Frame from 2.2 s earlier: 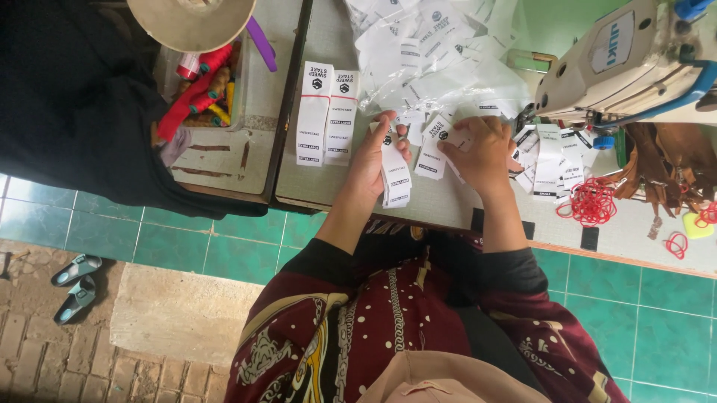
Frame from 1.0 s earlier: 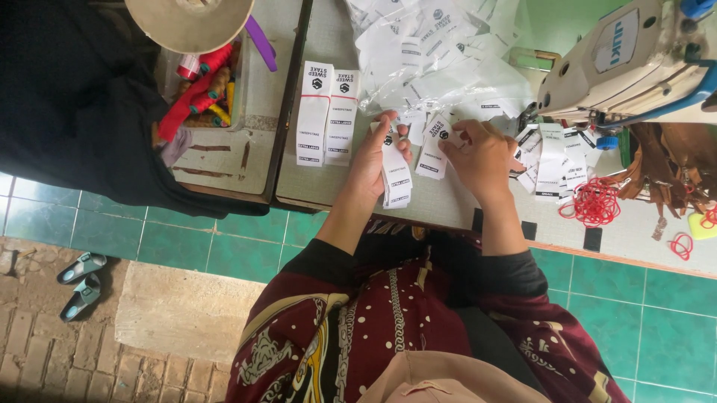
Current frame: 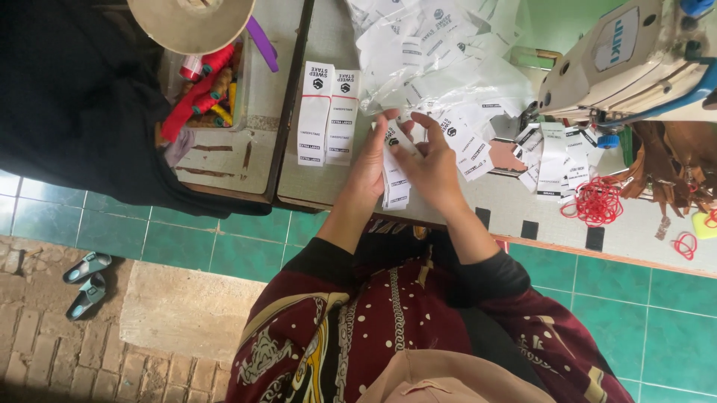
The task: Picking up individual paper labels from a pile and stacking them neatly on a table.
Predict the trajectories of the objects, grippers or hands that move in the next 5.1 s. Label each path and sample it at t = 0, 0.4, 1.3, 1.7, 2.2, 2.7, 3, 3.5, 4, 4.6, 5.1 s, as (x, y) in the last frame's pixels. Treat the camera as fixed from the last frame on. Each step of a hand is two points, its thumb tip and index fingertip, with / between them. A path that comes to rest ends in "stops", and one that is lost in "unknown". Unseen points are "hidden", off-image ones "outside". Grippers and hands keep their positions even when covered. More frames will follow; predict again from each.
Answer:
stack of white paper labels: (395, 179) (395, 171) (396, 170) (397, 169) (397, 169) (392, 169) (398, 173) (396, 165) (397, 163) (396, 159) (392, 163)
white printed paper label: (463, 144) (463, 144) (467, 145) (467, 151) (454, 148) (421, 158) (400, 164) (394, 155) hidden hidden hidden
left hand: (381, 115)/(394, 111) (397, 124)/(387, 107) (374, 116)/(395, 122) (373, 115)/(395, 123) (377, 115)/(397, 122) (392, 120)/(398, 116) (387, 118)/(393, 111) (371, 114)/(388, 111) (389, 118)/(389, 102) (387, 118)/(385, 105) (382, 117)/(384, 112)
right hand: (399, 151)/(413, 123) (403, 161)/(414, 148) (461, 150)/(471, 134) (464, 162)/(461, 137) (467, 140)/(464, 137) (397, 160)/(394, 152) (402, 163)/(402, 152) (411, 161)/(411, 153) (400, 163)/(406, 160) (387, 184)/(400, 152) (442, 150)/(462, 127)

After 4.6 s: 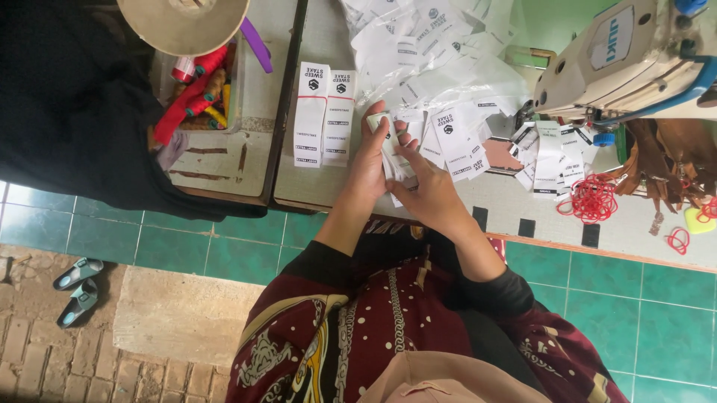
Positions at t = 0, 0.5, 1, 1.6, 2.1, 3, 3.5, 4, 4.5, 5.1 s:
white printed paper label: (454, 141) (449, 139) (451, 139) (450, 138) (392, 150) (389, 161) hidden hidden hidden hidden
white printed paper label: hidden hidden hidden hidden hidden (462, 147) (460, 141) (452, 137) (414, 147) (386, 152)
left hand: (385, 118)/(382, 105) (379, 117)/(381, 112) (381, 118)/(383, 113) (378, 115)/(384, 112) (358, 114)/(379, 106) (379, 119)/(383, 117) (381, 119)/(386, 117) (381, 120)/(386, 117) (377, 112)/(390, 107) (368, 117)/(369, 103)
right hand: (385, 184)/(398, 152) (440, 150)/(459, 126) (453, 150)/(458, 130) (457, 143)/(452, 134) (402, 143)/(407, 139) (447, 147)/(465, 139) (447, 147)/(459, 131) (452, 141)/(451, 135) (410, 147)/(421, 115) (387, 187)/(393, 145)

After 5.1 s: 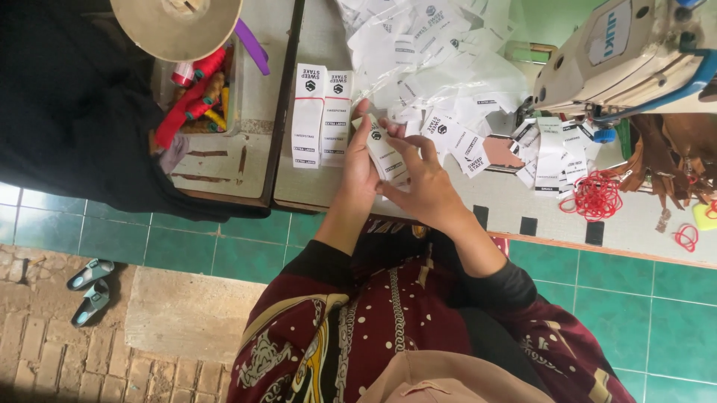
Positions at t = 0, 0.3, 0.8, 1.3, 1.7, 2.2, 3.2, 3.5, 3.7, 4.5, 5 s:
white printed paper label: (454, 137) (454, 137) (450, 135) (440, 138) (386, 154) (388, 157) (391, 158) (391, 161) hidden hidden hidden
white printed paper label: hidden hidden hidden hidden hidden (442, 131) (452, 138) (454, 139) (443, 134) (425, 149) (423, 149)
left hand: (366, 116)/(367, 103) (374, 118)/(371, 104) (359, 115)/(382, 113) (362, 114)/(384, 111) (370, 117)/(378, 108) (371, 118)/(381, 111) (370, 118)/(383, 112) (379, 119)/(386, 114) (401, 129)/(397, 117) (406, 133)/(400, 115) (408, 133)/(400, 112)
right hand: (385, 186)/(390, 145) (387, 180)/(394, 147) (447, 143)/(455, 124) (441, 134)/(445, 130) (387, 146)/(393, 141) (414, 164)/(433, 133) (456, 147)/(466, 133) (461, 136)/(463, 131) (444, 133)/(444, 124) (420, 148)/(422, 121) (427, 145)/(429, 122)

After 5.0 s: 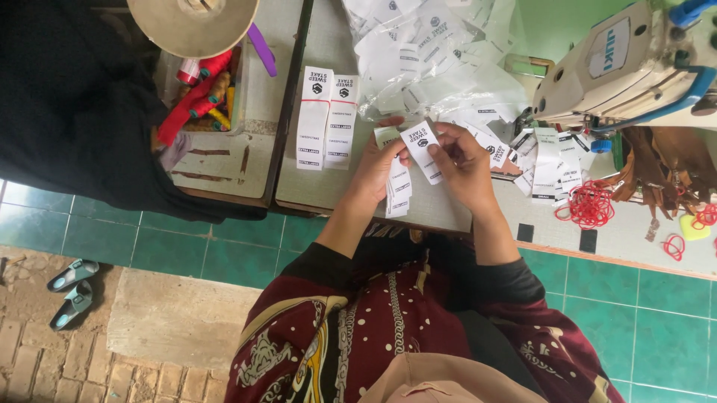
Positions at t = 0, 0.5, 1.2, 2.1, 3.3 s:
white printed paper label: (427, 153) (427, 161) (464, 151) (391, 155) (392, 161)
white printed paper label: (493, 147) (493, 147) (461, 127) (466, 143) (454, 148)
left hand: (412, 137)/(405, 117) (415, 144)/(408, 123) (409, 134)/(404, 122) (379, 122)/(385, 109) (381, 124)/(384, 114)
right hand: (432, 150)/(434, 127) (432, 160)/(414, 126) (468, 137)/(467, 131) (382, 183)/(405, 147) (464, 144)/(467, 142)

